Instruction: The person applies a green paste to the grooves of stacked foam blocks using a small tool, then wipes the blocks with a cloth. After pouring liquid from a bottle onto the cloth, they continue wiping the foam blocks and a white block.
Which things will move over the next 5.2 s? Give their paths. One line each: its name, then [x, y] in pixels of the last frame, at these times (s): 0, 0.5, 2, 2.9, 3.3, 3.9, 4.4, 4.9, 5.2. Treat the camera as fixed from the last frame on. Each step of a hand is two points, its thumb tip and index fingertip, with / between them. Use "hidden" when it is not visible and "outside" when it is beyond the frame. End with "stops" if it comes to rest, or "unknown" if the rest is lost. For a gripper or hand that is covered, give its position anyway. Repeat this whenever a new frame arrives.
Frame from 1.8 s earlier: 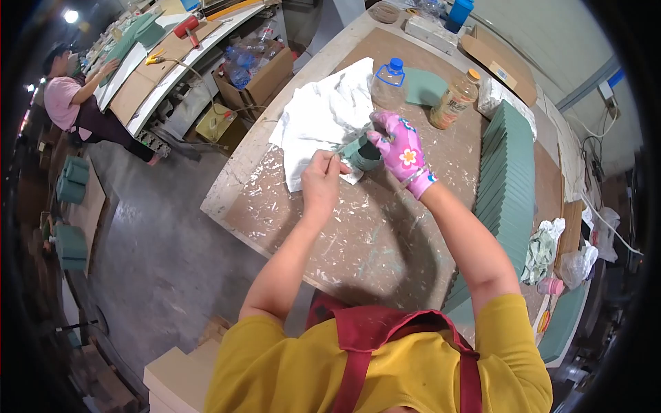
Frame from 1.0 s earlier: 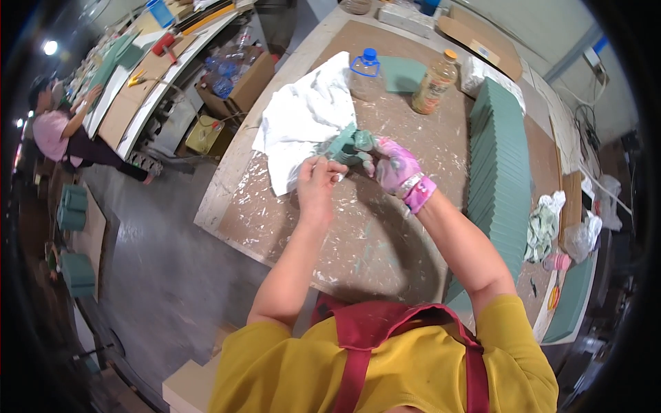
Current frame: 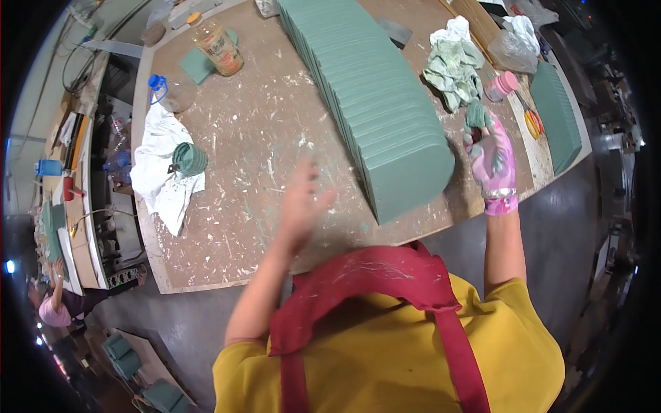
pink jar of green paste: [499, 88] [499, 88] hidden [491, 94] [456, 128] [328, 195] [276, 179] [293, 169] [303, 160]
round pink jar lid: [509, 81] [509, 81] hidden hidden [489, 112] [482, 117] [466, 145] stops
small paste-covered spatula: hidden hidden hidden hidden [496, 85] [496, 85] [496, 85] [497, 84] [497, 67]
small green-stained cloth wad: [475, 115] [441, 135] [209, 175] stops
left hand: [332, 194]/[313, 156] [380, 199]/[345, 162] [247, 211]/[243, 211] [299, 186]/[296, 184] [421, 163]/[415, 126] [357, 208]/[339, 169] [302, 182]/[277, 155] [321, 168]/[290, 147] [333, 165]/[294, 137]
right hand: [492, 122]/[481, 108] [458, 130]/[444, 122] [508, 90]/[505, 72] [496, 85]/[502, 70] [479, 129]/[478, 88] [477, 127]/[474, 98] [498, 92]/[498, 94] [495, 92]/[497, 91] [491, 79]/[494, 81]

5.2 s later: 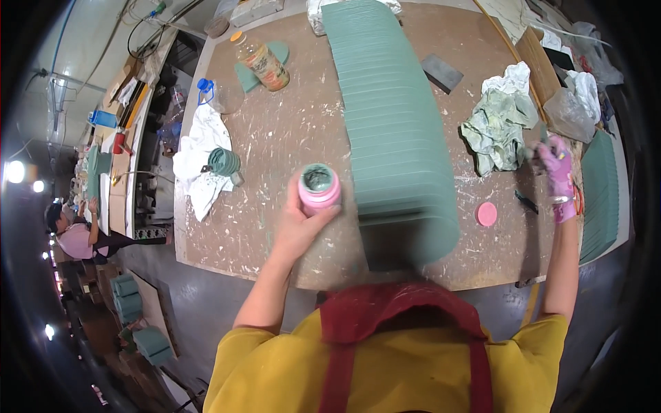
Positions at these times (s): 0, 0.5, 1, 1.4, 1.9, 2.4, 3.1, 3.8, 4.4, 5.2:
pink jar of green paste: [319, 190] [338, 210] [347, 262] [353, 259] [341, 237] [352, 231] [341, 199] [336, 174] [337, 175] [316, 132]
small paste-covered spatula: [543, 135] [336, 233] [348, 272] [351, 263] [353, 252] [363, 249] [358, 213] [353, 158] [349, 152] [345, 116]
left hand: [336, 207]/[311, 170] [351, 228]/[329, 187] [348, 271]/[340, 244] [357, 273]/[351, 242] [351, 251]/[337, 222] [353, 242]/[343, 212] [348, 214]/[329, 179] [347, 185]/[326, 159] [347, 186]/[320, 160] [331, 142]/[307, 122]
right hand: [538, 145]/[541, 147] [400, 232]/[375, 215] [392, 282]/[372, 266] [375, 276]/[371, 270] [385, 246]/[382, 245] [384, 245]/[384, 243] [391, 219]/[376, 223] [396, 161]/[395, 158] [393, 155]/[389, 149] [378, 114]/[380, 110]

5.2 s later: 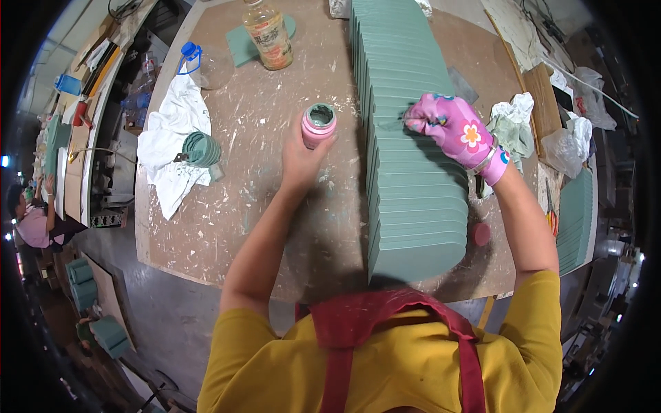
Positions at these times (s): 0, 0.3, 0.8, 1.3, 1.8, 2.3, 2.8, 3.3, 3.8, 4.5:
pink jar of green paste: [318, 125] [318, 126] [310, 105] [308, 108] [310, 108] [311, 109] [313, 109] [314, 109] [313, 109] [317, 86]
small paste-covered spatula: [393, 124] [394, 119] [395, 100] [446, 87] [432, 87] [437, 85] [420, 86] [393, 79] [386, 70] [386, 51]
left hand: [335, 139]/[309, 111] [334, 137]/[310, 110] [329, 120]/[304, 97] [324, 122]/[299, 98] [323, 121]/[302, 100] [325, 122]/[303, 99] [326, 121]/[305, 97] [328, 122]/[302, 96] [329, 121]/[306, 97] [329, 98]/[305, 75]
right hand: [412, 125]/[412, 120] [417, 124]/[415, 117] [414, 98]/[414, 96] [466, 92]/[465, 91] [446, 86]/[443, 81] [451, 84]/[448, 80] [434, 81]/[431, 77] [412, 71]/[408, 68] [404, 63]/[402, 60] [399, 46]/[399, 47]

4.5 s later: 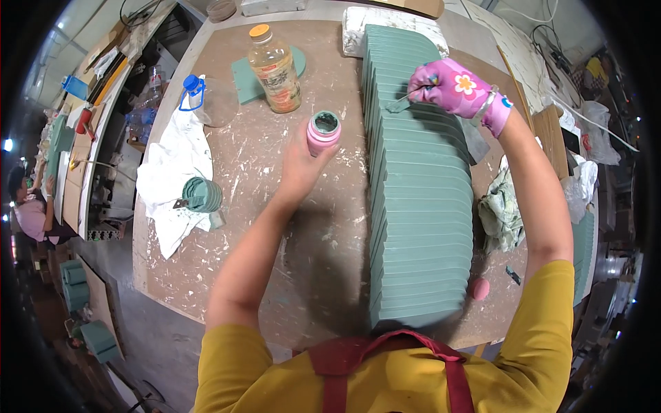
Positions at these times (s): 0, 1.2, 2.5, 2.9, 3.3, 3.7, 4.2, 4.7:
pink jar of green paste: [323, 133] [323, 133] [322, 136] [323, 136] [324, 135] [317, 138] [307, 175] [311, 176]
small paste-covered spatula: [400, 103] [389, 92] [391, 55] [398, 50] [415, 42] [469, 80] [464, 154] [438, 153]
left hand: [335, 147]/[312, 120] [334, 147]/[312, 119] [334, 149]/[314, 122] [334, 149]/[316, 124] [337, 150]/[320, 125] [331, 153]/[311, 125] [324, 189]/[304, 167] [326, 189]/[307, 166]
right hand: [414, 99]/[413, 99] [404, 86]/[401, 85] [399, 50]/[400, 49] [403, 46]/[402, 44] [421, 39]/[420, 35] [484, 90]/[481, 87] [483, 156]/[482, 152] [452, 151]/[452, 145]

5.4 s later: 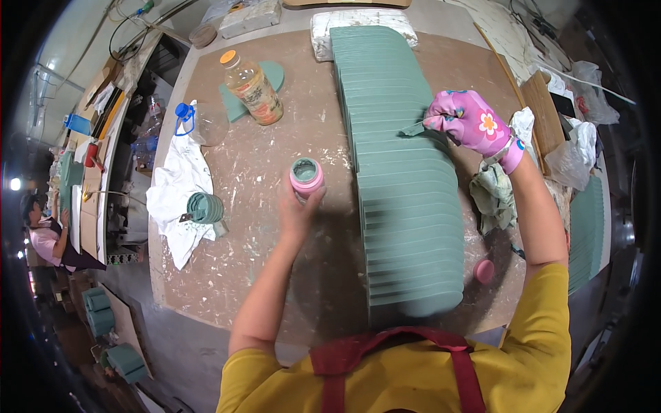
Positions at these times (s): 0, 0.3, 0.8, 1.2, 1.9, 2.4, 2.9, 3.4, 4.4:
small paste-covered spatula: [414, 129] [419, 131] [414, 137] [415, 134] [378, 131] [397, 135] [391, 136] [365, 109] [359, 83]
right hand: [430, 125]/[434, 124] [431, 127]/[432, 121] [425, 130]/[429, 125] [429, 127]/[433, 119] [390, 116]/[388, 117] [410, 120]/[408, 120] [409, 119]/[398, 117] [373, 99]/[374, 93] [374, 73]/[373, 69]

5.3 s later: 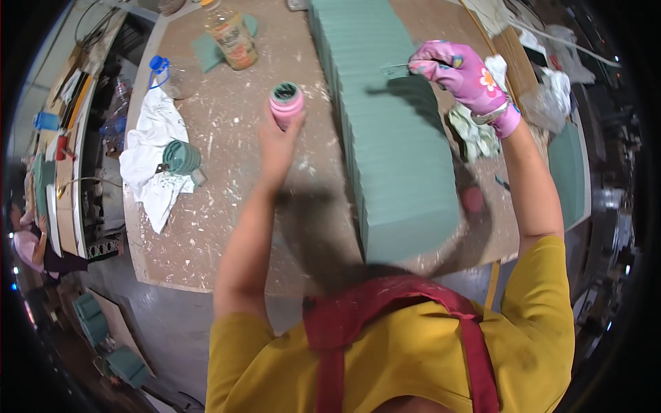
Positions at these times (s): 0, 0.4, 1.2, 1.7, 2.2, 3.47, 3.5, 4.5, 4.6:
pink jar of green paste: [286, 105] [292, 165] [400, 258] [401, 262] [401, 264] [401, 260] [408, 259] [423, 259] [438, 256]
small paste-covered spatula: [396, 70] [477, 162] [428, 185] [419, 189] [416, 180] [454, 233] [458, 248] [481, 217] [508, 202]
left hand: [304, 113]/[279, 97] [319, 183]/[286, 146] [403, 274]/[398, 239] [402, 281]/[402, 243] [403, 277]/[401, 245] [408, 278]/[405, 244] [410, 277]/[409, 242] [422, 283]/[419, 238] [440, 285]/[435, 236]
right hand: [415, 66]/[414, 66] [496, 173]/[486, 165] [441, 181]/[441, 168] [431, 184]/[432, 171] [422, 170]/[426, 161] [472, 223]/[471, 215] [477, 244]/[472, 235] [501, 234]/[491, 222] [511, 230]/[502, 213]

